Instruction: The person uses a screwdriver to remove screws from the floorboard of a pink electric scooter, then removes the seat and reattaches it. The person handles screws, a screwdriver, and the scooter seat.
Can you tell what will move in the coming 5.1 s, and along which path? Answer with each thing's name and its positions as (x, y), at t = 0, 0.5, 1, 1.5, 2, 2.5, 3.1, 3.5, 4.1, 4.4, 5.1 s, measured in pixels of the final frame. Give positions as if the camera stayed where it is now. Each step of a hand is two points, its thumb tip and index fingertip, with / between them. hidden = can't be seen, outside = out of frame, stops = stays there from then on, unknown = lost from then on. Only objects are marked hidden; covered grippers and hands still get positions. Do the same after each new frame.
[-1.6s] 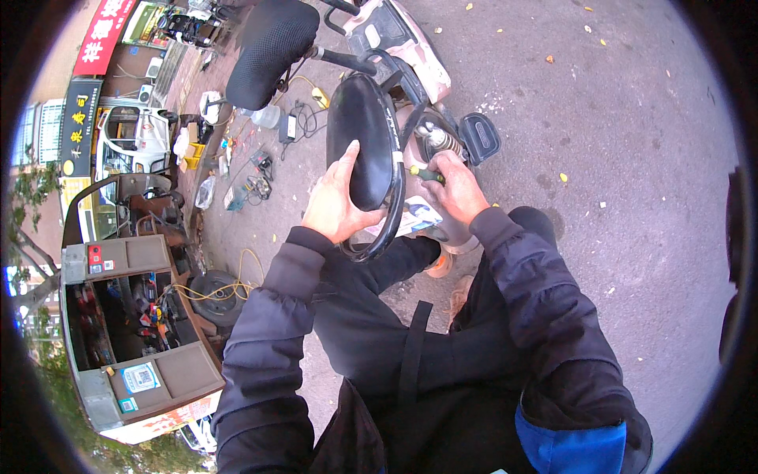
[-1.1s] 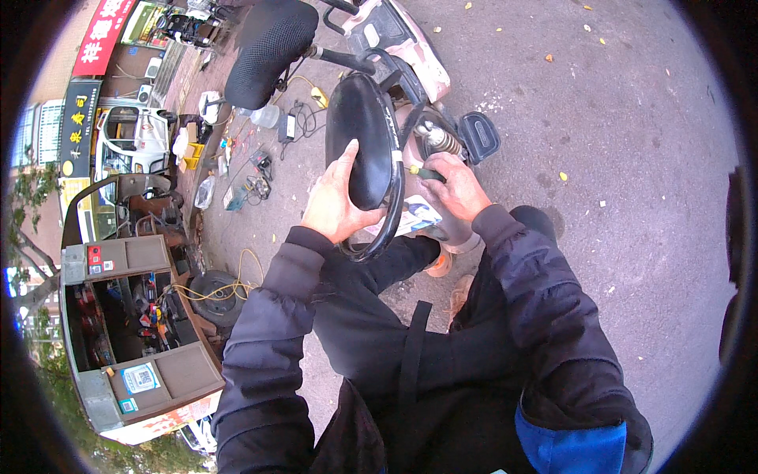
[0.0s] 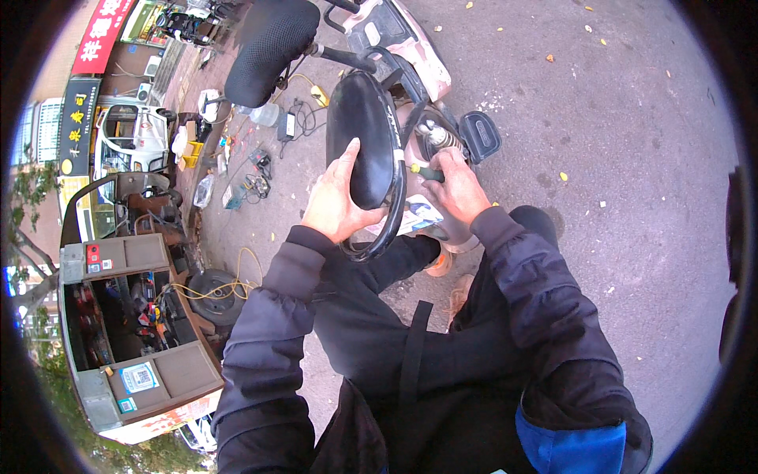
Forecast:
green and yellow screwdriver: (420, 169) (420, 172) (421, 169) (421, 171) (420, 172) (424, 170) (465, 200) (443, 236) (386, 278) (387, 271) (370, 273)
left hand: (380, 210)/(352, 140) (381, 209)/(352, 140) (378, 209)/(352, 138) (380, 208)/(353, 138) (382, 208)/(352, 140) (380, 208)/(352, 139) (381, 198)/(354, 136) (327, 248)/(326, 238) (340, 242)/(346, 230) (343, 245)/(350, 234) (333, 245)/(341, 239)
right hand: (432, 181)/(432, 165) (431, 184)/(431, 167) (429, 182)/(429, 165) (426, 183)/(433, 168) (424, 184)/(430, 171) (428, 180)/(432, 164) (459, 209)/(471, 195) (436, 249)/(445, 232) (392, 295)/(401, 279) (391, 285)/(400, 271) (376, 287)/(385, 274)

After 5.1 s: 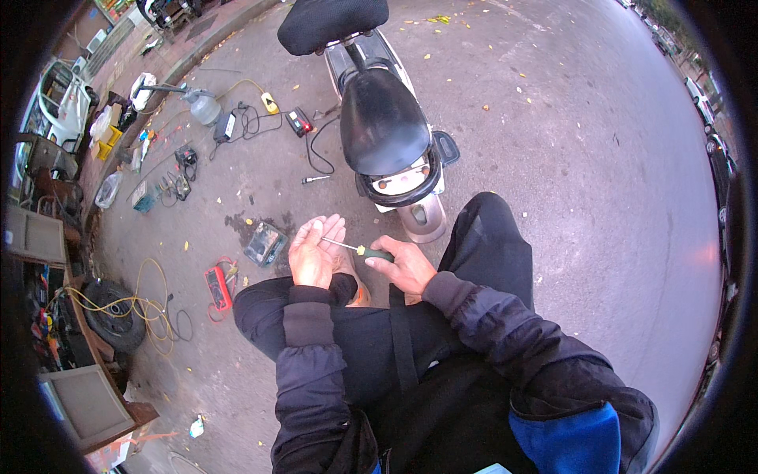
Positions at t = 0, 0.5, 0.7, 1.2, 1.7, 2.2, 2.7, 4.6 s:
green and yellow screwdriver: (361, 250) (354, 249) (348, 240) (344, 237) (351, 241) (336, 215) (342, 210) (392, 255)
left hand: (315, 223)/(322, 218) (310, 219)/(317, 213) (300, 217)/(310, 205) (303, 213)/(315, 205) (324, 212)/(336, 205) (320, 213)/(342, 204) (333, 219)/(346, 203) (206, 230)/(217, 211)
right hand: (371, 262)/(376, 252) (361, 257)/(363, 254) (356, 252)/(355, 245) (348, 248)/(348, 242) (352, 252)/(358, 245) (337, 226)/(341, 216) (340, 219)/(344, 207) (393, 263)/(395, 256)

